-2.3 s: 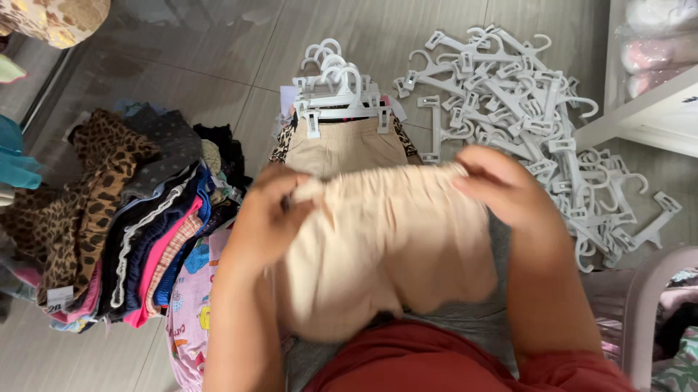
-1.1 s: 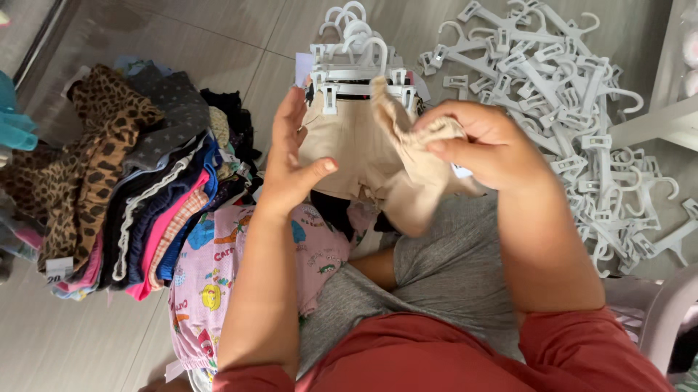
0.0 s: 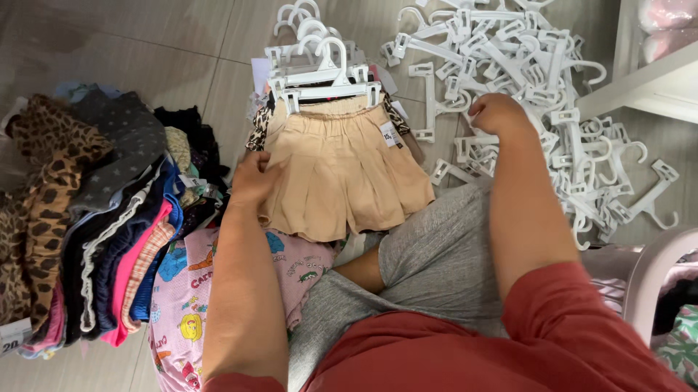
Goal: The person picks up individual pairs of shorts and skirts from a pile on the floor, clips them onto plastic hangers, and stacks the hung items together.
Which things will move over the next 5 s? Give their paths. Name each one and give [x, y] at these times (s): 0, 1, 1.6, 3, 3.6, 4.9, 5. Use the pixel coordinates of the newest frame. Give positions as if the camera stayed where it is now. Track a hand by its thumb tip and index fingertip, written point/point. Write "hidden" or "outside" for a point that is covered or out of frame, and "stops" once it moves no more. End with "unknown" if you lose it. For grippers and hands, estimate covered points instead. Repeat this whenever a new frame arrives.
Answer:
beige pleated shorts: [344, 174] [351, 173] [354, 178] [332, 173] [324, 175] [328, 218] [326, 216]
white plastic clip hanger: hidden [504, 140] [459, 110] [341, 106] [322, 88] [287, 175] [288, 184]
left hand: [286, 167]/[275, 157] [315, 148]/[306, 138] [313, 147]/[313, 145] [261, 146]/[259, 144] [249, 137]/[252, 139] [307, 176]/[307, 170] [306, 181]/[303, 179]
right hand: [462, 134]/[463, 123] [498, 134]/[497, 140] [462, 113]/[458, 99] [372, 146]/[374, 127] [371, 154]/[379, 147] [347, 202]/[346, 195] [352, 199]/[353, 189]

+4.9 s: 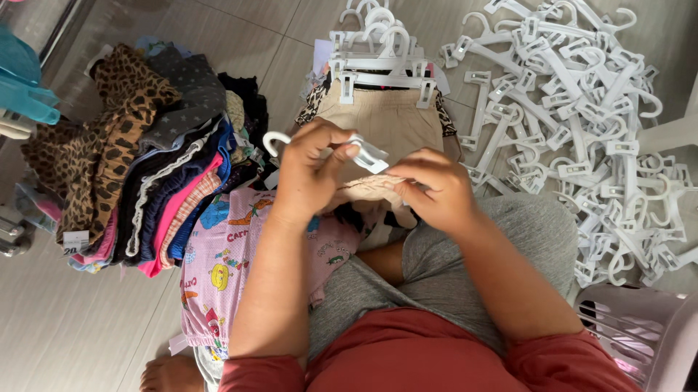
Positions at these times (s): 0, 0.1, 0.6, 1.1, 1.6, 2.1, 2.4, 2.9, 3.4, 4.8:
beige pleated shorts: [373, 194] [372, 191] [399, 199] [427, 200] [381, 138] [374, 146] stops
white plastic clip hanger: [340, 147] [340, 154] [327, 177] [453, 179] [389, 55] [380, 57] [374, 78] stops
pink cartoon-print pants: [234, 261] [234, 261] [234, 261] [234, 261] [234, 261] [234, 261] [234, 261] [248, 254] [221, 282] [345, 112]
left hand: [359, 152]/[360, 146] [358, 156]/[355, 154] [404, 179]/[403, 159] [333, 214]/[336, 195] [333, 128]/[314, 115] [347, 151]/[307, 113] [334, 150]/[301, 122] [304, 305]/[279, 274] [274, 300]/[281, 279] [221, 103]/[259, 77]
right hand: [390, 186]/[391, 178] [395, 184]/[398, 174] [397, 179]/[405, 170] [524, 187]/[524, 172] [421, 92]/[445, 70] [383, 110]/[393, 71] [364, 154]/[363, 120] [351, 244]/[339, 215] [326, 265]/[313, 259] [481, 12]/outside

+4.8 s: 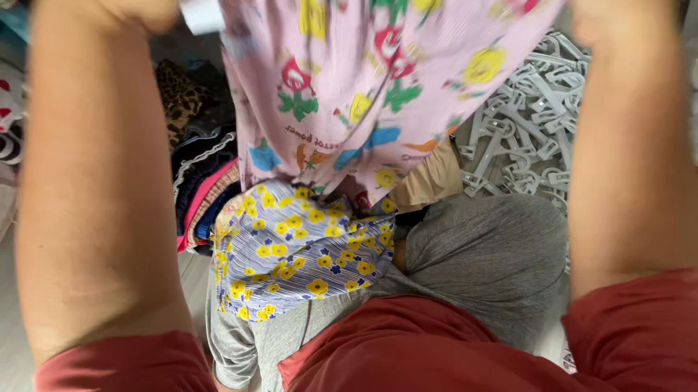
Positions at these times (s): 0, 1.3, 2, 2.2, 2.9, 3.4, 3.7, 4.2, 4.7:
pink cartoon-print pants: [365, 93] [391, 173] [370, 142] [370, 142] [438, 135] [420, 127] [390, 150] [194, 296] [194, 296]
blue striped shorts with yellow flowers: [300, 248] [300, 248] [303, 228] [287, 230] [371, 207] [380, 169] [219, 159] [266, 166] [402, 161]
cream floral garment: hidden hidden hidden hidden hidden hidden hidden [326, 212] [416, 211]
left hand: [261, 94]/[294, 75] [321, 135]/[319, 118] [281, 280]/[272, 271] [235, 303]/[235, 291] [270, 308]/[254, 275] [334, 223]/[348, 199] [282, 205]/[289, 167] [336, 178]/[349, 133] [336, 205]/[343, 190]
right hand: [473, 31]/[475, 13] [435, 148]/[441, 135] [367, 267]/[374, 266] [356, 273]/[359, 270] [449, 107]/[437, 105] [422, 173]/[424, 123] [381, 191]/[367, 189] [346, 213]/[376, 150] [492, 166]/[490, 148]

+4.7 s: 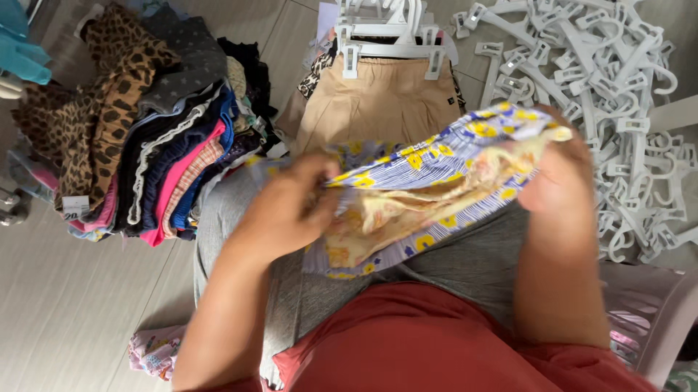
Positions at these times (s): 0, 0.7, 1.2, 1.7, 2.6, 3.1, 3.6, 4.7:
blue striped shorts with yellow flowers: [420, 180] [348, 220] [370, 183] [431, 247] [398, 157] [404, 159] [401, 184] [394, 176]
cream floral garment: [425, 212] [435, 258] [565, 298] [476, 297] stops
white plastic clip hanger: [500, 121] [500, 121] [500, 121] [500, 121] [506, 117] [578, 53] [409, 111] [418, 122]
left hand: [330, 204]/[338, 185] [313, 155]/[308, 144] [333, 112]/[328, 97] [386, 270]/[406, 301] [338, 107]/[331, 97] [337, 123]/[350, 114] [373, 129]/[392, 141] [371, 134]/[380, 124]
right hand: [515, 153]/[515, 131] [441, 268]/[425, 242] [601, 377]/[571, 371] [440, 265]/[427, 250] [512, 79]/[518, 75] [554, 64]/[590, 57] [428, 107]/[470, 74] [412, 129]/[414, 122]

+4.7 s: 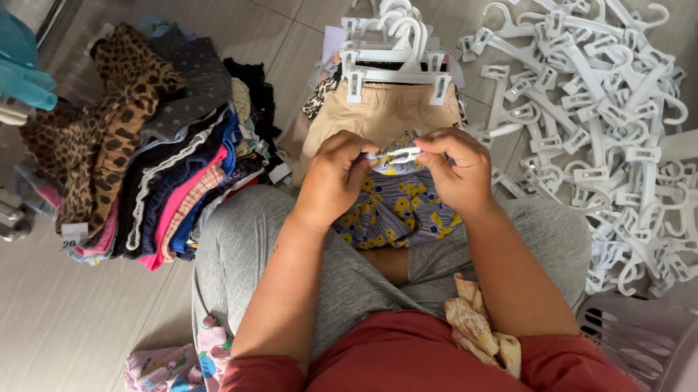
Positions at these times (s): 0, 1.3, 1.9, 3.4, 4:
blue striped shorts with yellow flowers: [395, 205] [379, 186] [391, 177] [419, 175] [394, 172]
white plastic clip hanger: [420, 152] [367, 99] [387, 110] [436, 116] [403, 84]
left hand: [371, 163]/[381, 154] [283, 135]/[276, 138] [302, 131]/[295, 129] [342, 179]/[339, 144] [429, 165]/[413, 111]
right hand: [414, 158]/[416, 151] [402, 172]/[398, 159] [444, 150]/[454, 135] [497, 144]/[497, 135] [436, 130]/[454, 103]

